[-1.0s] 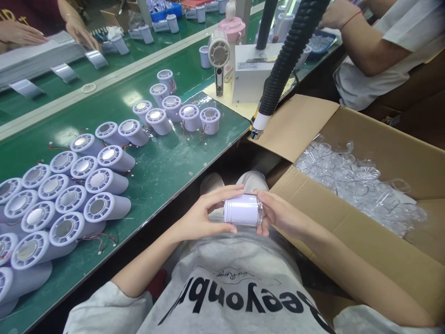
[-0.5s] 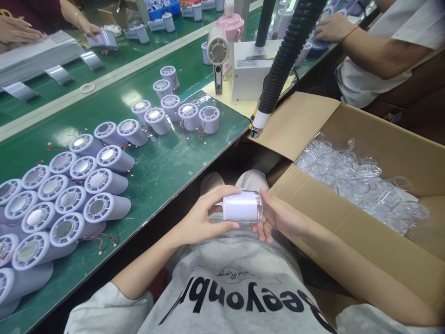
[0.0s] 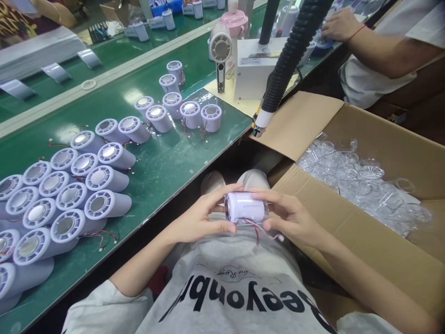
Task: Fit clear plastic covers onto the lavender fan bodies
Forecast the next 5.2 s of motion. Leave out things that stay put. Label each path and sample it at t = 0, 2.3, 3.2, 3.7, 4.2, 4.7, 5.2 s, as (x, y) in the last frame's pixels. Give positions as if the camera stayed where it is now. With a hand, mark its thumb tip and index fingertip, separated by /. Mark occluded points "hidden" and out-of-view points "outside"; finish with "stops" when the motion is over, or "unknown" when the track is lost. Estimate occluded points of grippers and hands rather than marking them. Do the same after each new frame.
lavender fan body: (243, 207) (149, 68) stops
clear plastic cover: (250, 208) (150, 71) stops
lavender fan body: (191, 114) (171, 118) (228, 197) (229, 214) (230, 204) (242, 204) (241, 205)
clear plastic cover: hidden hidden (250, 196) (247, 195) (248, 202) (253, 200) (252, 206)
left hand: (238, 231)/(244, 187) (174, 128)/(181, 117) (230, 184)/(232, 188) (227, 183)/(238, 207) (239, 200)/(239, 197) (242, 221)/(246, 190) (239, 228)/(244, 185)

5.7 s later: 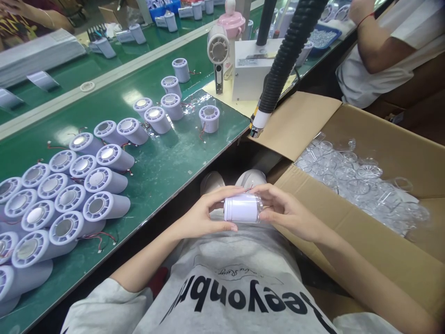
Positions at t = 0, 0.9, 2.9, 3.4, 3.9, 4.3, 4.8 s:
lavender fan body: (241, 209) (240, 212) (153, 72) stops
clear plastic cover: (251, 209) (252, 212) (154, 76) stops
lavender fan body: (209, 118) (209, 118) (207, 121) (224, 160) (237, 192) (245, 194) (247, 201)
clear plastic cover: hidden hidden (356, 148) (275, 181) (256, 186) (260, 190) (260, 201)
left hand: (237, 235)/(245, 190) (238, 237)/(246, 195) (190, 122)/(214, 121) (224, 135)/(232, 148) (251, 207)/(245, 180) (249, 212)/(250, 180) (244, 224)/(249, 179)
right hand: (256, 213)/(250, 194) (252, 189)/(241, 215) (359, 131)/(336, 146) (274, 193)/(264, 170) (254, 196)/(256, 205) (264, 190)/(260, 193) (261, 218)/(256, 190)

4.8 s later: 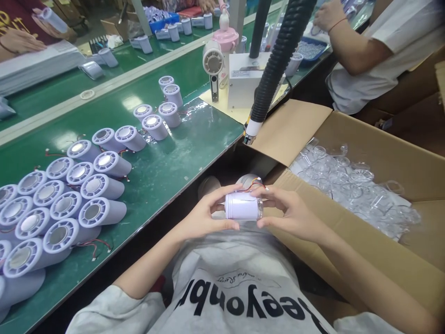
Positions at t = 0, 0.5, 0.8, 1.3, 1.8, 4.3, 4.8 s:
lavender fan body: (241, 206) (241, 209) (241, 209) (242, 212) (242, 194) (125, 82) (122, 67)
clear plastic cover: (253, 207) (252, 208) (251, 209) (252, 212) (251, 196) (126, 84) (124, 72)
lavender fan body: (173, 95) (173, 95) (173, 95) (173, 95) (173, 95) (173, 95) (172, 119)
left hand: (239, 229)/(243, 185) (237, 234)/(243, 190) (237, 233)/(243, 191) (235, 236)/(244, 195) (237, 212)/(239, 170) (151, 78)/(145, 77) unknown
right hand: (255, 223)/(249, 195) (256, 214)/(250, 195) (256, 200)/(250, 201) (251, 187)/(240, 213) (252, 181)/(239, 199) (323, 159)/(334, 166) (366, 145)/(343, 163)

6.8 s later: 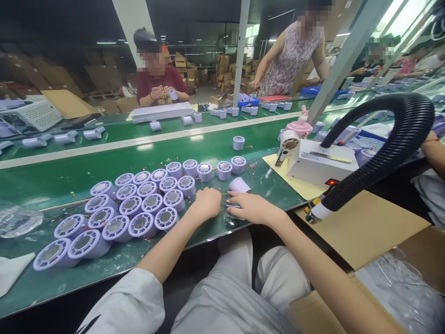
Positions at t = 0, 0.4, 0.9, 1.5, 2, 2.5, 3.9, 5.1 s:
lavender fan body: hidden (210, 215) (209, 216) (204, 215) (202, 217) (233, 236) (285, 259) (286, 282)
clear plastic cover: (234, 208) (229, 210) (247, 198) (264, 196) (255, 191) (279, 236) (308, 268) (301, 291)
left hand: (215, 205)/(217, 203) (215, 199)/(216, 196) (227, 201)/(226, 193) (210, 217)/(204, 220) (210, 221)/(207, 212) (248, 217)/(249, 228) (294, 285)/(299, 253) (287, 314)/(307, 262)
right hand: (228, 209)/(225, 206) (219, 203)/(221, 211) (249, 187)/(234, 194) (276, 190)/(263, 187) (266, 178)/(252, 180) (281, 247)/(272, 220) (307, 257)/(313, 277) (310, 302)/(307, 273)

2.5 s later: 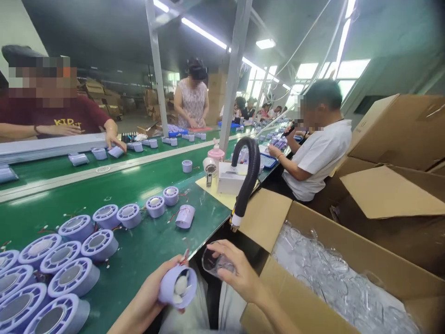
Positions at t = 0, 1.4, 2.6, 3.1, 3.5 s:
lavender fan body: (178, 286) (231, 275) (230, 302) (232, 306) (233, 310)
clear plastic cover: (216, 262) (243, 275) (240, 303) (243, 307) (244, 310)
left hand: (183, 257)/(188, 268) (237, 306)/(236, 268) outside/(235, 278) outside/(237, 281) outside/(238, 283)
right hand: (215, 274)/(206, 249) (240, 270)/(247, 287) (243, 320)/(239, 288) (244, 289)/(242, 297) (241, 274)/(237, 314)

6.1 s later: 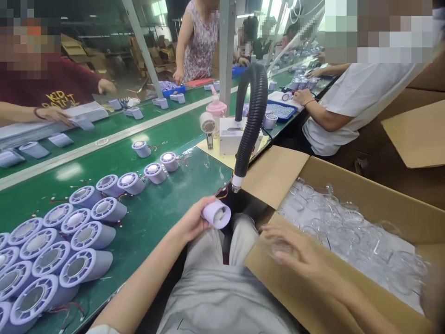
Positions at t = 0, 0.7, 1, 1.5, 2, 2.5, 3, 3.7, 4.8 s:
lavender fan body: (217, 213) (227, 242) (234, 246) (229, 248) (228, 253) (229, 254) stops
clear plastic cover: (280, 246) (245, 238) (247, 241) (243, 250) (242, 254) (243, 256) (244, 256) (241, 254) (243, 259)
left hand: (216, 194)/(222, 203) (239, 259)/(235, 230) (239, 266)/(241, 230) (232, 272)/(235, 225) (230, 281)/(236, 232) (229, 284)/(236, 234) (229, 287)/(237, 237) (228, 276)/(232, 229) (238, 262)/(239, 241)
right hand: (274, 247)/(264, 235) (240, 240)/(246, 254) (245, 238)/(254, 247) (245, 266)/(239, 242) (245, 259)/(240, 240) (245, 241)/(245, 246) (244, 230)/(241, 259) (245, 272)/(236, 243) (244, 275)/(237, 244)

